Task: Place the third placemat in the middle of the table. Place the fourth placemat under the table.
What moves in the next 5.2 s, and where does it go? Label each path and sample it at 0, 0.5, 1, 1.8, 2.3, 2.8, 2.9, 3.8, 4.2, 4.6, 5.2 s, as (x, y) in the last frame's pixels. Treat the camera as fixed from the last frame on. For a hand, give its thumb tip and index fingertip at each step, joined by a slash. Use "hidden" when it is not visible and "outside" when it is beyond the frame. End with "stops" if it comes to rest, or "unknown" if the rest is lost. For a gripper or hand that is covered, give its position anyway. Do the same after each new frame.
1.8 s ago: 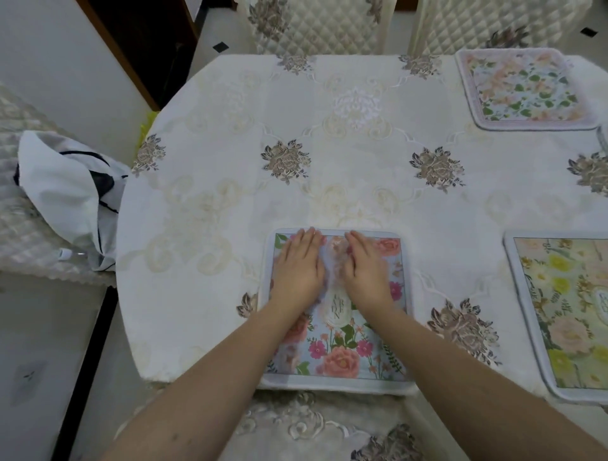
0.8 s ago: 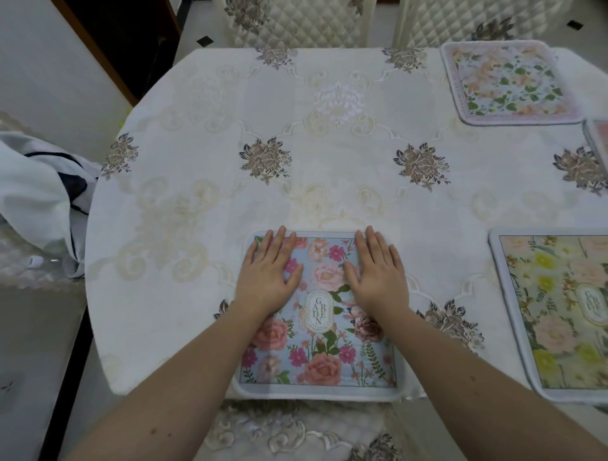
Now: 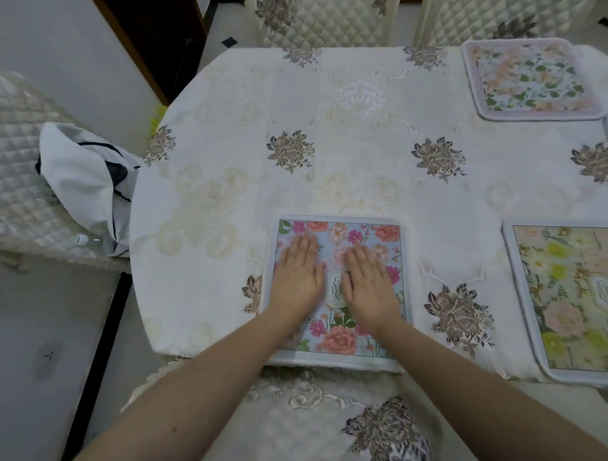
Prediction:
left hand: (320, 259)/(310, 233) (331, 289)/(328, 260) (304, 292)/(299, 261) (330, 311)/(325, 285) (334, 325)/(323, 285) (318, 334)/(316, 291) (315, 335)/(314, 292) (276, 334)/(275, 297) (308, 325)/(305, 304) (463, 399)/(439, 341) outside
right hand: (345, 273)/(350, 247) (337, 290)/(341, 264) (386, 293)/(390, 268) (332, 314)/(336, 285) (335, 325)/(336, 290) (336, 332)/(337, 293) (340, 332)/(341, 294) (404, 350)/(408, 326) (445, 370)/(452, 338) (520, 411)/(527, 380) outside

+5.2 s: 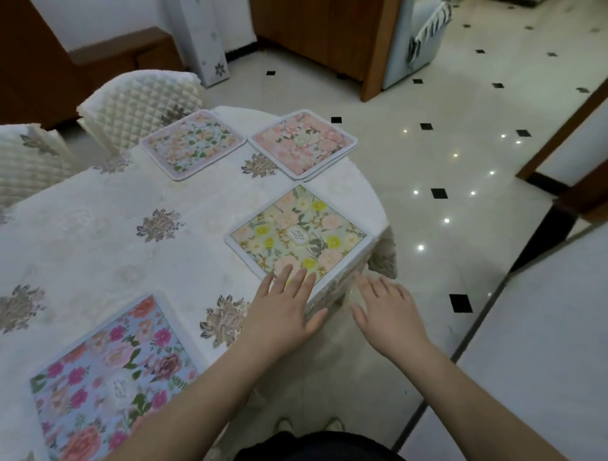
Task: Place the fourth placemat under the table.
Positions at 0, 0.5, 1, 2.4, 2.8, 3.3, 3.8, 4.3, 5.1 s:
left hand: (327, 305)/(315, 262) (380, 267)/(373, 240) (448, 250)/(448, 228) (529, 136)/(528, 120) (507, 121)/(499, 111) (493, 89)/(478, 83) (437, 75)/(421, 68) (382, 73)/(366, 72) (339, 64)/(321, 71)
right hand: (352, 298)/(359, 269) (401, 278)/(413, 259) (477, 267)/(498, 254) (552, 148)/(562, 142) (542, 121)/(549, 116) (523, 89)/(518, 88) (463, 67)/(452, 65) (403, 51)/(394, 51) (347, 51)/(335, 56)

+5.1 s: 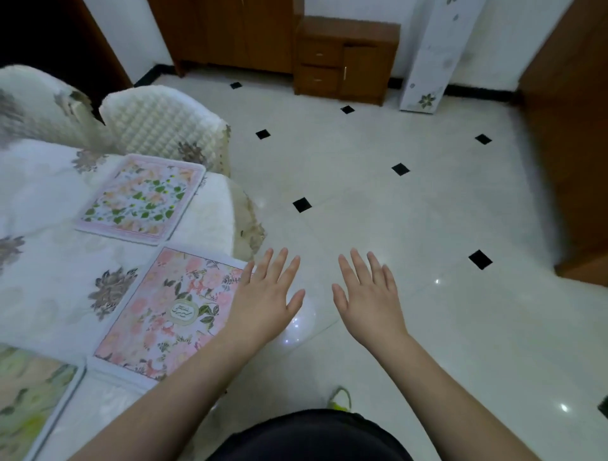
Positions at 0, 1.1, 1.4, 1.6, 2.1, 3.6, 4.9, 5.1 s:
pink floral placemat with white border: (181, 314) (181, 314) (181, 314) (181, 314) (181, 314) (179, 311) (210, 265) (240, 239)
left hand: (299, 289)/(290, 264) (174, 288)/(160, 275) (177, 297)/(159, 287) (182, 305)/(169, 305) (188, 312)/(168, 306) (149, 355)/(129, 353) (161, 312)/(125, 301) (191, 276)/(161, 260)
right hand: (339, 284)/(345, 260) (200, 271)/(205, 259) (188, 281)/(189, 272) (195, 291)/(194, 284) (208, 295)/(194, 285) (200, 270)/(183, 246) (251, 222)/(239, 198) (282, 205)/(273, 181)

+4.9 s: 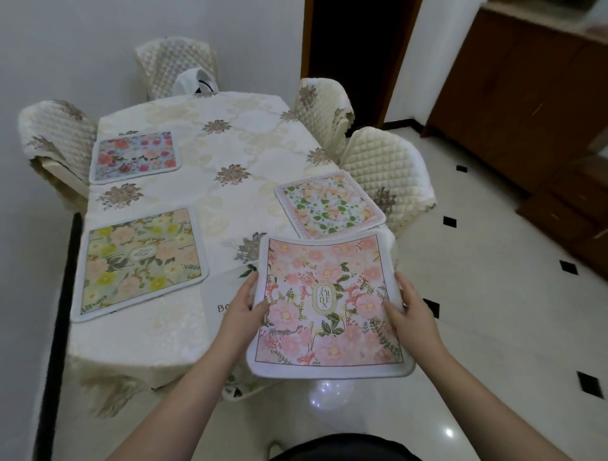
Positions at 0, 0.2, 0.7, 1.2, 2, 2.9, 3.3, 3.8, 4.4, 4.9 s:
pink floral placemat with white border: (326, 299) (363, 303) (500, 328) (577, 328) (544, 228) (568, 193) (533, 173) (488, 138) (473, 122) (462, 111)
left hand: (269, 300)/(259, 269) (308, 296)/(301, 265) (449, 304)/(444, 271) (522, 292)/(515, 261) (496, 203)/(498, 180) (535, 175)/(528, 157) (505, 158)/(497, 143) (462, 127)/(455, 114) (453, 112)/(444, 101) (446, 102)/(436, 93)
right hand: (387, 301)/(394, 272) (428, 313)/(437, 285) (589, 366)/outside outside outside outside (587, 177)/(596, 165) (530, 138)/(538, 125) (509, 118)/(512, 108) (494, 105)/(496, 96)

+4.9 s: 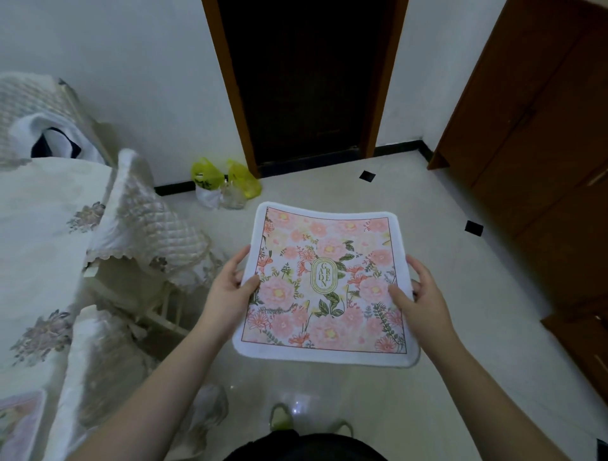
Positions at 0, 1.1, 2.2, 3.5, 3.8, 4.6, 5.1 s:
pink floral placemat with white border: (324, 277) (231, 168) (218, 116) (148, 85) (132, 86) (70, 105) (40, 111)
left hand: (259, 275)/(249, 246) (182, 180)/(170, 164) (180, 131)/(167, 118) (118, 101)/(103, 95) (105, 104)/(87, 95) (47, 123)/(27, 124) (23, 126)/outside
right hand: (389, 285)/(403, 257) (277, 160)/(284, 139) (251, 104)/(251, 90) (173, 73)/(168, 62) (155, 75)/(146, 63) (93, 92)/(82, 84) (57, 99)/(42, 95)

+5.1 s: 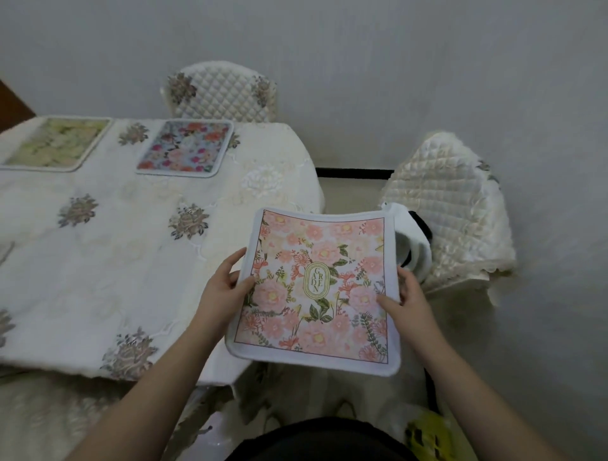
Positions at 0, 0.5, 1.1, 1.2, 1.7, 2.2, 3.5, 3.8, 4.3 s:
pink floral placemat with white border: (316, 282) (248, 285) (140, 297) (128, 297) (103, 291) (110, 291) stops
left hand: (254, 275)/(245, 248) (177, 289)/(175, 275) (75, 298)/(75, 286) (63, 298)/(64, 286) (45, 289)/(42, 281) (50, 292)/(53, 283) (142, 309)/(125, 303) (138, 306)/(119, 300) (121, 324)/(95, 323)
right hand: (376, 295)/(386, 269) (309, 279)/(310, 262) (201, 296)/(202, 285) (190, 293)/(189, 286) (163, 289)/(156, 288) (166, 291)/(175, 279) (139, 298)/(130, 290) (148, 279)/(134, 273) (155, 260)/(143, 249)

